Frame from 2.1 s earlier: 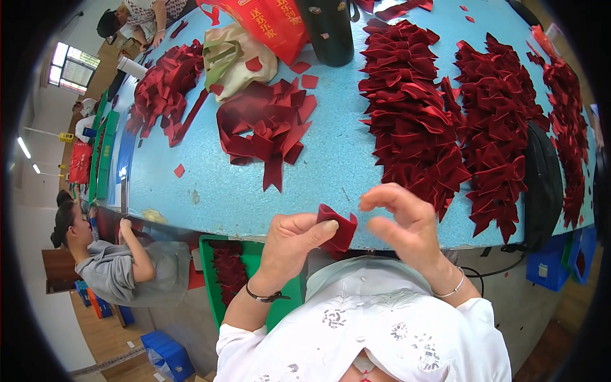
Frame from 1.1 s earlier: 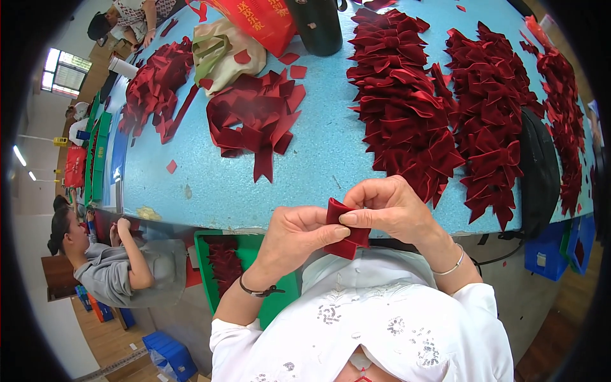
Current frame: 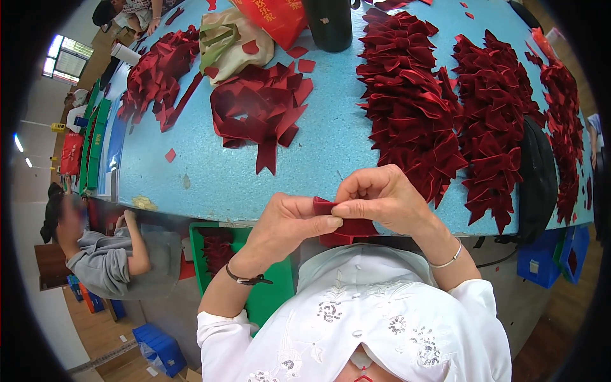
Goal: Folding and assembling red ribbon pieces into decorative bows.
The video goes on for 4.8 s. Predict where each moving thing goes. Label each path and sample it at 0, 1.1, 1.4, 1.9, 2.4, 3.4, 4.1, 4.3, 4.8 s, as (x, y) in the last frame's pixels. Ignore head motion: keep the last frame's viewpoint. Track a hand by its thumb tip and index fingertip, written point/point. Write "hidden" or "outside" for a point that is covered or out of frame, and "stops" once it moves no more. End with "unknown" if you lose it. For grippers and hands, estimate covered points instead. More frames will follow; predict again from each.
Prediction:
red velvet ribbon strip: (344, 224) (337, 210) (340, 209) (327, 203) (325, 240) (343, 216) (356, 219) (362, 222) (371, 217)
left hand: (335, 225)/(339, 217) (317, 207)/(308, 223) (321, 209)/(308, 224) (322, 197)/(325, 207) (321, 296)/(332, 278) (327, 241)/(329, 237) (306, 236)/(303, 234) (307, 235)/(303, 233) (323, 225)/(320, 218)
right hand: (339, 212)/(340, 204) (356, 197)/(356, 197) (361, 192)/(359, 193) (378, 210)/(361, 228) (331, 199)/(312, 210) (340, 204)/(332, 205) (356, 254)/(348, 240) (350, 258)/(345, 242) (337, 243)/(334, 226)

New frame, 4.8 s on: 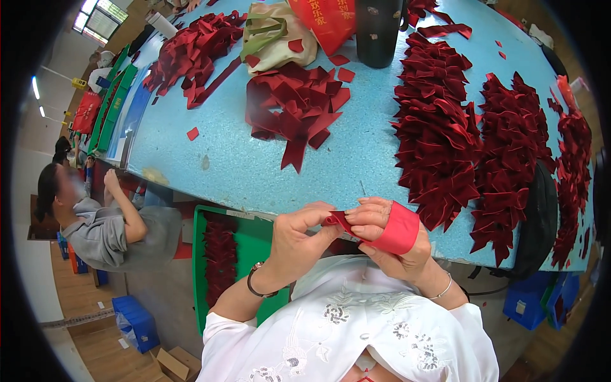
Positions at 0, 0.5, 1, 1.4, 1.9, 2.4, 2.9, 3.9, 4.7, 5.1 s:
red velvet ribbon strip: (390, 227) (381, 214) (336, 201) (324, 194) (316, 200) (309, 199) (319, 199) (326, 201) (322, 200) (321, 199)
left hand: (341, 228)/(339, 221) (342, 216)/(348, 210) (292, 214)/(287, 224) (273, 213)/(265, 218) (268, 212)/(268, 208) (264, 207)/(268, 205) (258, 207)/(268, 200) (255, 200)/(262, 193) (257, 198)/(259, 198) (258, 195)/(260, 193)
right hand: (355, 246)/(356, 230) (375, 221)/(367, 209) (380, 189)/(374, 177) (398, 181)/(398, 166) (304, 209)/(298, 199) (328, 195)/(320, 190) (360, 198)/(346, 189) (382, 214)/(371, 198) (385, 219)/(372, 195) (387, 219)/(375, 195)

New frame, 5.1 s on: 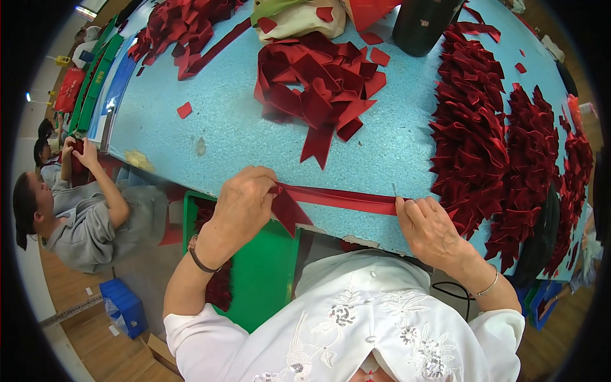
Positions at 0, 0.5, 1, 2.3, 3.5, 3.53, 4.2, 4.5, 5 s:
red velvet ribbon strip: (346, 200) (350, 200) (340, 200) (345, 200) (364, 202) (364, 202) (362, 203) stops
left hand: (269, 190)/(271, 188) (269, 191)/(271, 189) (270, 193)/(268, 191) (271, 206)/(275, 193) (282, 209)/(280, 197) stops
right hand: (412, 224)/(403, 199) (403, 217)/(401, 201) (405, 216)/(384, 197) (409, 219)/(389, 196) (420, 217)/(415, 207) (420, 216)/(415, 207) (419, 222)/(416, 216) (401, 228)/(412, 224) (403, 228)/(428, 225)

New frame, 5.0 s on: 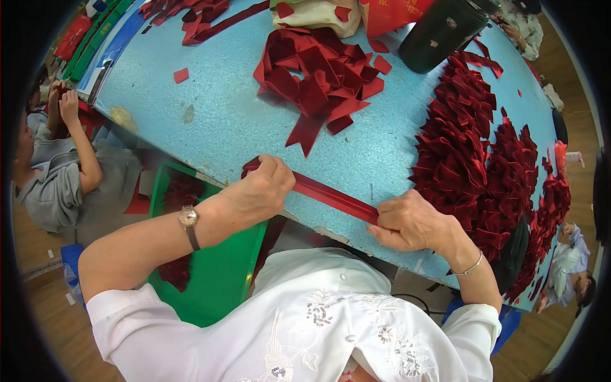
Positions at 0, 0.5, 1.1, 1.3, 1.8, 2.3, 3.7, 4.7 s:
red velvet ribbon strip: (336, 199) (341, 203) (339, 203) (339, 204) (341, 209) (336, 204) (342, 210) (332, 208)
right hand: (376, 229)/(400, 230) (336, 151)/(329, 174) (306, 170)/(312, 189) (316, 177)/(321, 195) (328, 193)/(334, 209) (368, 215)/(369, 207) (402, 252)/(400, 237) (331, 178)/(307, 181)

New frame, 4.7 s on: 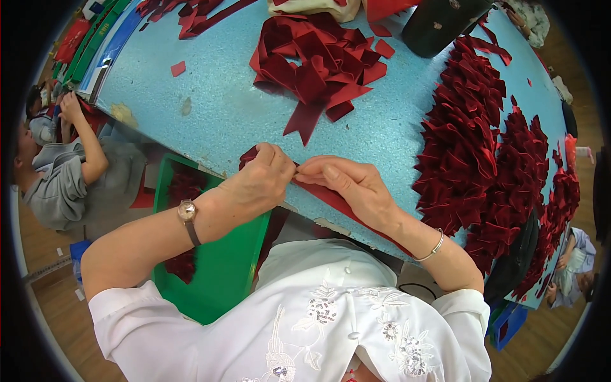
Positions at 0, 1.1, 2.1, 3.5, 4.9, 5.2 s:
red velvet ribbon strip: (332, 199) (341, 202) (335, 202) (346, 206) (324, 204) (318, 227)
left hand: (259, 184)/(256, 173) (258, 182)/(256, 172) (268, 179)/(264, 165) (259, 178)/(258, 166) (249, 219)/(266, 206) (247, 267)/(268, 255)
right hand: (330, 166)/(305, 170) (395, 244)/(384, 229) (331, 157)/(312, 171) (410, 240)/(400, 242) (301, 159)/(286, 172) (278, 199)/(271, 205)

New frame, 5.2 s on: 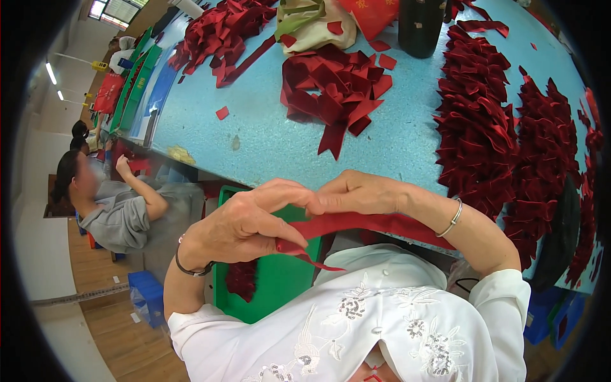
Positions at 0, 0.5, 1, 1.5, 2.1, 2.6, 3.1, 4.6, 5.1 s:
red velvet ribbon strip: (349, 223) (329, 223) (320, 231) (318, 221) (326, 213) (342, 210) (353, 211) (351, 205) (350, 206)
left hand: (290, 255)/(305, 242) (288, 247)/(301, 234) (290, 242)/(301, 230) (291, 238)/(301, 223) (301, 227)/(308, 212) (319, 216)/(326, 204) (332, 221)/(330, 213) (337, 208)/(337, 204) (337, 203)/(346, 195)
right hand: (316, 204)/(314, 212) (334, 226)/(328, 223) (327, 230)/(327, 223) (326, 220)/(327, 216) (338, 210)/(339, 205) (354, 206)/(354, 200) (365, 208)/(365, 201) stops

